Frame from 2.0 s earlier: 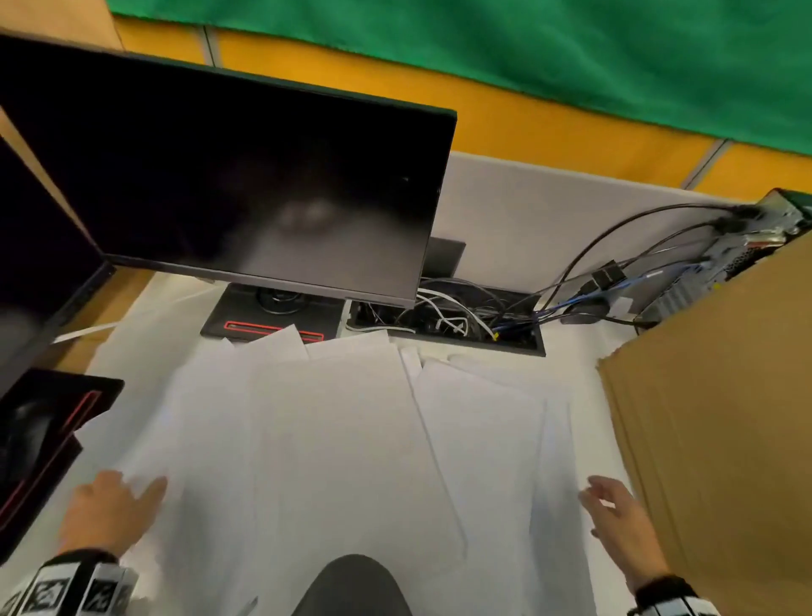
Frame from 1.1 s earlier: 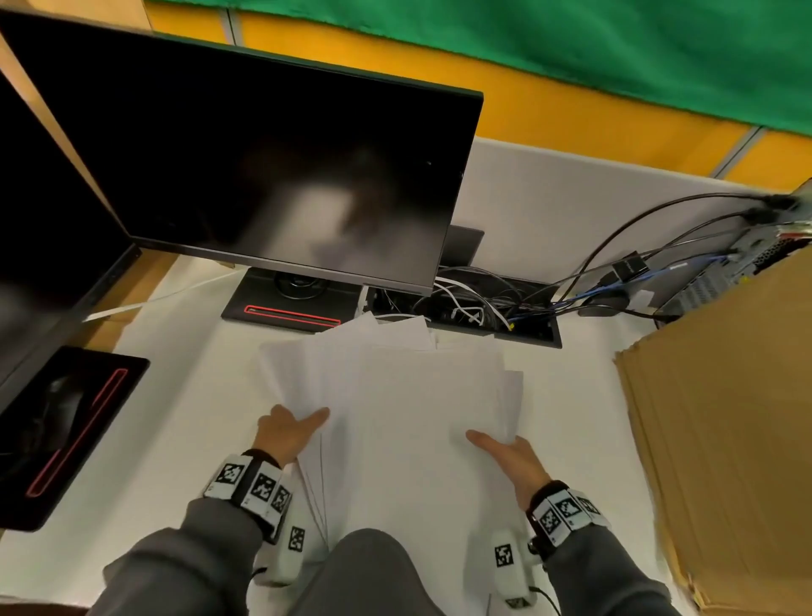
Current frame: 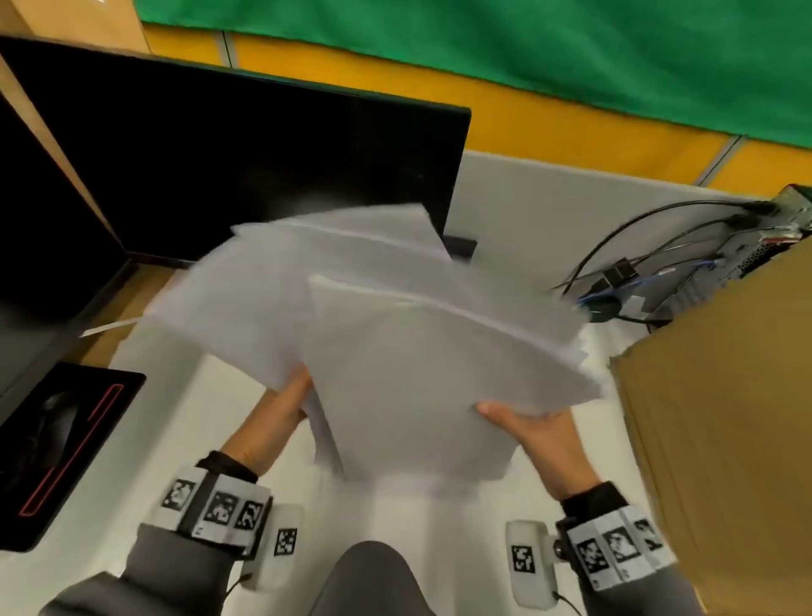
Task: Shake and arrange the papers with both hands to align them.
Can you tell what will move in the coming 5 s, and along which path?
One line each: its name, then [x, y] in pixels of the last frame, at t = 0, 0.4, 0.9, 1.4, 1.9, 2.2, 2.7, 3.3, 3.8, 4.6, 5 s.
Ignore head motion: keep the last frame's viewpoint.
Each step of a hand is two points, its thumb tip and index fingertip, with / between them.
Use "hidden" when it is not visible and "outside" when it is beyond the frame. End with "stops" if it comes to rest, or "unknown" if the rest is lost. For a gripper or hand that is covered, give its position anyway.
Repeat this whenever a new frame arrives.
stack of white papers: [387, 349] [421, 294] [431, 352] [408, 388] [401, 390] [421, 277] [416, 303] [411, 382] [409, 386] [377, 370] [403, 332]
left hand: [332, 358]/[350, 350] [357, 343]/[349, 312] [378, 357]/[368, 302] [348, 334]/[337, 312] [357, 364]/[347, 355] [348, 301]/[334, 270] [367, 305]/[344, 265] [342, 317]/[322, 304] [320, 292]/[322, 308] [276, 341]/[282, 348] [279, 350]/[274, 329]
right hand: [481, 409]/[488, 394] [505, 354]/[517, 328] [486, 368]/[498, 343] [495, 342]/[490, 325] [489, 343]/[490, 320] [487, 331]/[487, 330] [482, 324]/[510, 279] [485, 333]/[481, 333] [510, 307]/[498, 365] [498, 405]/[526, 350] [532, 371]/[540, 330]

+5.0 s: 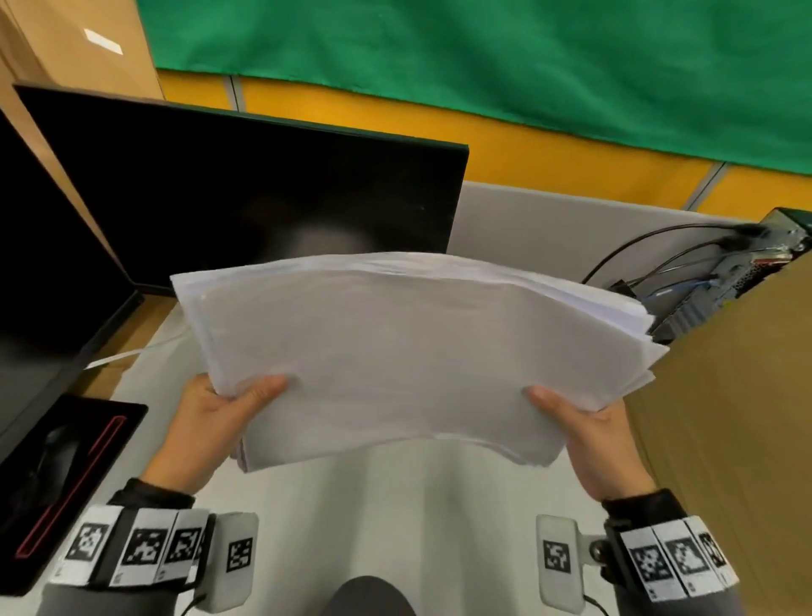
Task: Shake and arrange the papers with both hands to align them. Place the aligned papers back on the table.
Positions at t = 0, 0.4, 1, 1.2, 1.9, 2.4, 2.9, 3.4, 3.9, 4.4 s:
stack of white papers: [409, 359] [396, 416] [400, 428] [401, 423] [407, 428] [383, 360] [441, 254] [421, 323] [416, 389] [424, 401]
left hand: [286, 381]/[282, 361] [307, 391]/[282, 406] [278, 374]/[284, 381] [276, 370]/[286, 369] [409, 410]/[386, 326] [333, 359]/[341, 371] [365, 341]/[358, 313] [371, 350]/[357, 326] [372, 398]/[361, 383] [330, 295]/[336, 336]
right hand: [538, 397]/[544, 356] [491, 420]/[499, 401] [519, 406]/[513, 413] [535, 390]/[527, 420] [543, 372]/[538, 410] [504, 407]/[512, 377] [519, 335]/[513, 313] [463, 363]/[471, 343] [467, 413]/[467, 403] [541, 334]/[529, 371]

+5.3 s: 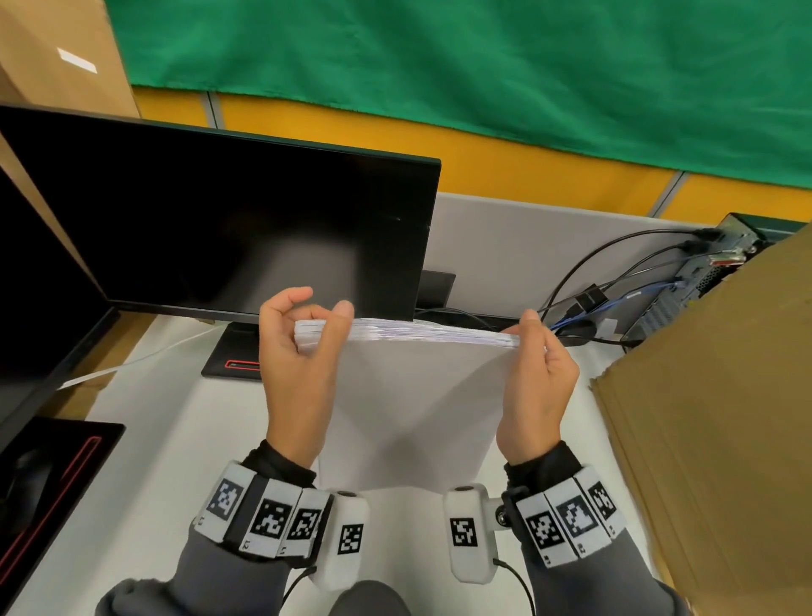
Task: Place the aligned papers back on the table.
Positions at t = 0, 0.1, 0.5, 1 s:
stack of white papers: [406, 406] [406, 407] [406, 401] [311, 421]
left hand: [343, 310]/[311, 289] [366, 366]/[321, 312] [361, 403]/[354, 380] [252, 405]/[234, 390]
right hand: [531, 314]/[499, 341] [535, 308]/[499, 334] [473, 383]/[484, 356] [367, 417]/[368, 419]

